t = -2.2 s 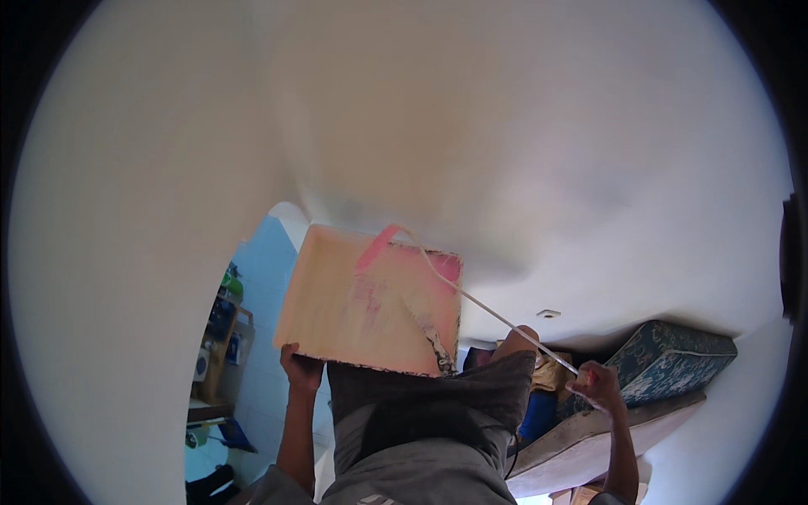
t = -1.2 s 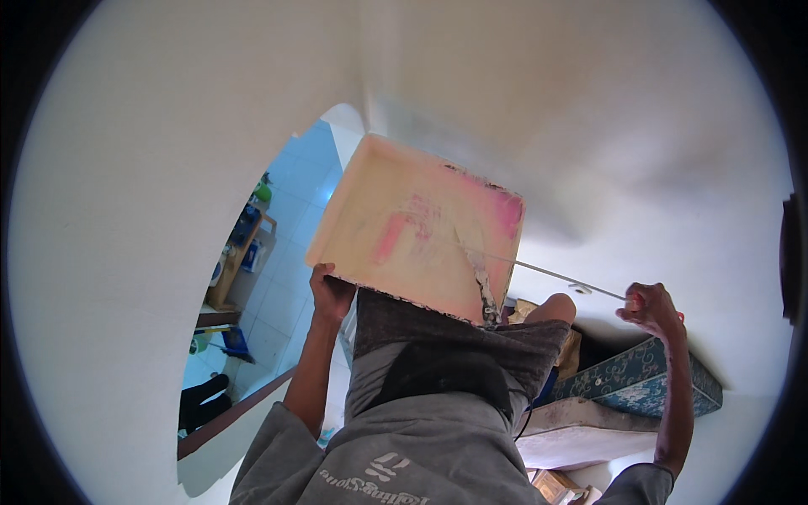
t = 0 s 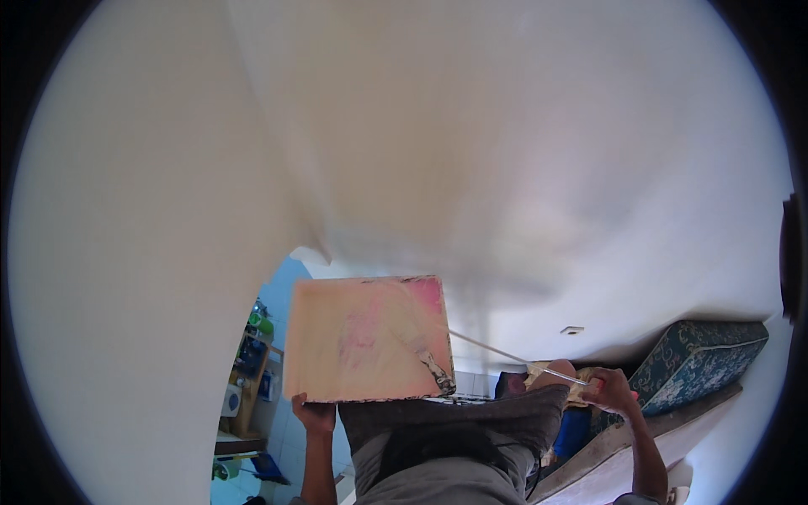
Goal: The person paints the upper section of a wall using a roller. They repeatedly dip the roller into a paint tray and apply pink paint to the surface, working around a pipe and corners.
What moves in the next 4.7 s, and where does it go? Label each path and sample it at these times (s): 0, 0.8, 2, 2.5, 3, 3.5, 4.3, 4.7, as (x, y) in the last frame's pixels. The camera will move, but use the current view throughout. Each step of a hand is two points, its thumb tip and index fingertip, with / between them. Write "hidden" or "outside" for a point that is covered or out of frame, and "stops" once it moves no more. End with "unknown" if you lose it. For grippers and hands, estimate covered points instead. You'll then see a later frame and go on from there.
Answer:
paint tray with a brush in it: (367, 338) (351, 371) (356, 376) stops
long-handled pink paint roller: (357, 318) (458, 92) (466, 198) (463, 197) (507, 153) (485, 167) (451, 163) (433, 162)
left hand: (302, 395)/(309, 372) (311, 451)/(312, 425) (319, 457)/(321, 434) (321, 459)/(319, 436) (344, 444)/(324, 428) (324, 451)/(323, 426) stops
right hand: (580, 396)/(590, 383) (494, 327)/(503, 324) (437, 352)/(439, 358) (437, 356)/(438, 358) (457, 324)/(455, 329) (451, 330)/(451, 333) (449, 335)/(449, 339) (437, 333)/(438, 340)

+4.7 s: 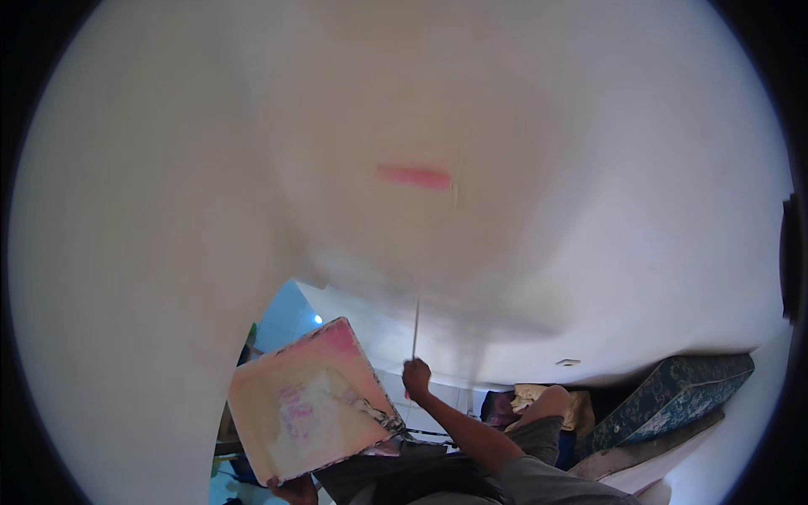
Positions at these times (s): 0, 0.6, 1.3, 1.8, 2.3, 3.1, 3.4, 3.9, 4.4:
paint tray with a brush in it: (313, 403) (316, 402) (317, 393) (318, 389) (314, 388) (317, 386) (328, 381) (313, 386) (311, 390)
long-handled pink paint roller: (414, 177) (416, 190) (499, 197) (489, 173) (478, 85) (514, 160) (517, 218) (486, 208) (476, 243)
left hand: (272, 477)/(274, 451) (275, 475)/(276, 449) (274, 463)/(279, 438) (270, 458)/(280, 434) (266, 457)/(276, 433) (263, 451)/(274, 428) (273, 446)/(284, 423) (261, 454)/(268, 429) (259, 459)/(266, 436)
right hand: (404, 361)/(405, 369) (404, 363)/(407, 369) (452, 374)/(450, 379) (446, 364)/(447, 370) (435, 321)/(433, 328) (463, 361)/(460, 368) (461, 388)/(461, 392) (438, 366)/(437, 371) (432, 370)/(432, 378)

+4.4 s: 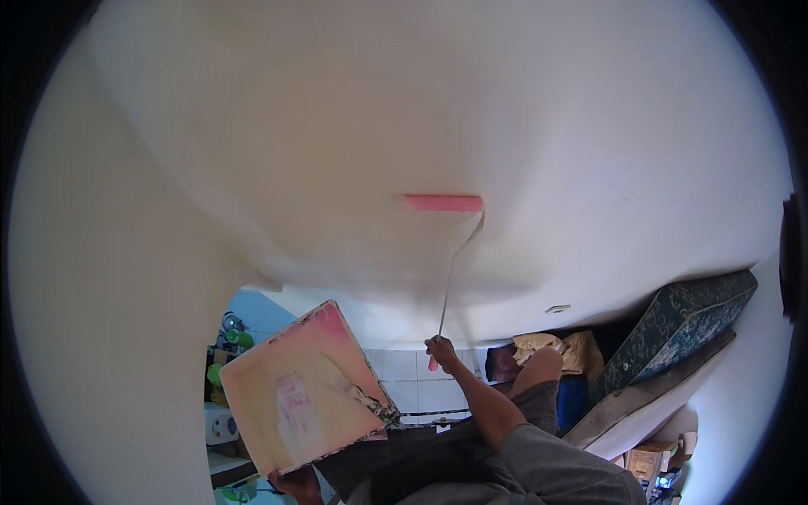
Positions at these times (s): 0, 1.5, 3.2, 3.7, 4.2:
paint tray with a brush in it: (307, 389) (320, 363) (325, 339) (323, 319) (323, 304)
long-handled pink paint roller: (444, 202) (288, 275) (259, 275) (251, 275) (241, 297)
left hand: (273, 472)/(276, 446) (261, 427)/(273, 404) (258, 410)/(270, 399) (258, 409)/(270, 397) (262, 408)/(277, 386)
right hand: (427, 342)/(428, 349) (497, 429)/(503, 412) (475, 442)/(484, 430) (472, 430)/(479, 424) (470, 420)/(482, 407)

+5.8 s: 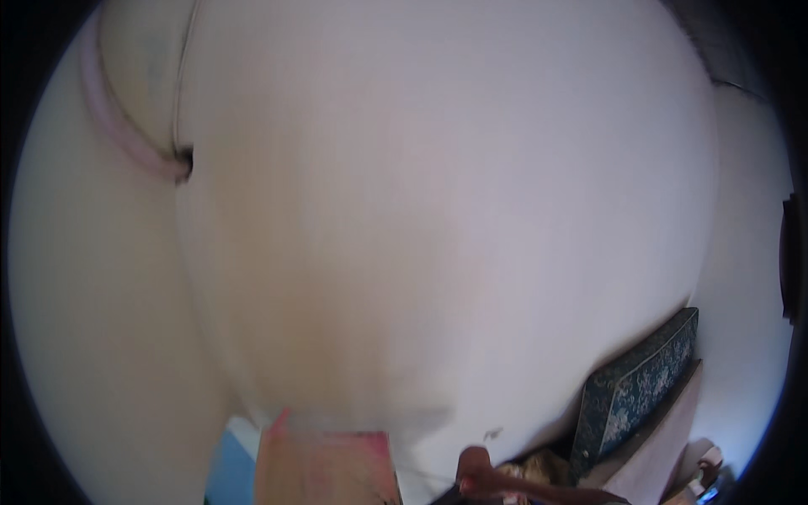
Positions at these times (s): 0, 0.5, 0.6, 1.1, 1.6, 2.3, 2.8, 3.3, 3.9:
long-handled pink paint roller: (278, 425) (283, 443) (280, 454) (280, 487) (311, 474) (332, 478) (318, 477) (463, 274) (519, 176)
right hand: (461, 493)/(461, 482) (482, 464)/(481, 450) (477, 460)/(475, 447) (461, 441)/(456, 432) (504, 425)/(504, 411) (520, 436)/(520, 423) (516, 475)/(515, 461) (513, 483)/(520, 482) (528, 399)/(537, 394)

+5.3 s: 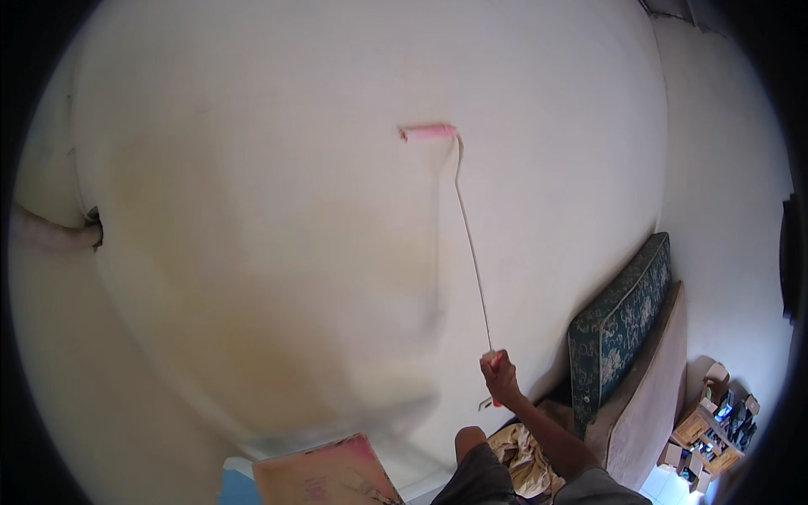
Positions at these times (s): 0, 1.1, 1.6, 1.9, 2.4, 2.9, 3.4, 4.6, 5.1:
paint tray with a brush in it: (326, 477) (322, 475) (325, 478) (325, 477) (325, 472) (322, 470) (330, 487) (327, 494) (328, 495)
long-handled pink paint roller: (428, 131) (427, 17) (416, 182) (461, 196) (461, 104) outside (463, 156) (345, 480) outside
right hand: (484, 360)/(493, 360) (470, 190)/(481, 202) (482, 395)/(493, 393) (507, 404)/(515, 404) (519, 321)/(527, 324) (522, 201)/(528, 211) (512, 367)/(515, 373) (529, 408)/(533, 393) (480, 431)/(484, 416)

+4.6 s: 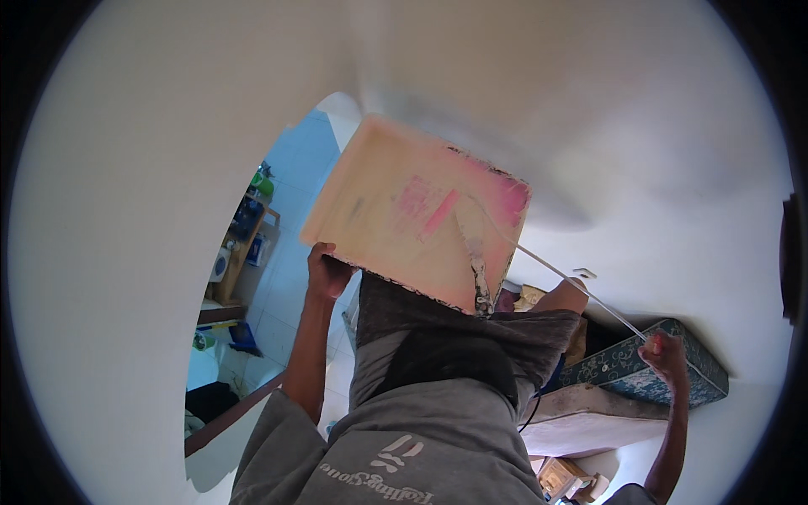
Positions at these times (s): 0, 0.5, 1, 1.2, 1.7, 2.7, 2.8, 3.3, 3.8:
long-handled pink paint roller: (441, 212) (378, 221) (433, 241) (395, 218) (405, 228) (692, 184) (699, 170) (693, 162) (702, 142)
right hand: (641, 351)/(654, 346) (608, 319)/(624, 311) (643, 332)/(657, 325) (615, 318)/(630, 310) (620, 328)/(634, 320) (563, 364)/(563, 376) (567, 354)/(573, 357) (577, 339)/(581, 348) (575, 324)/(586, 327)

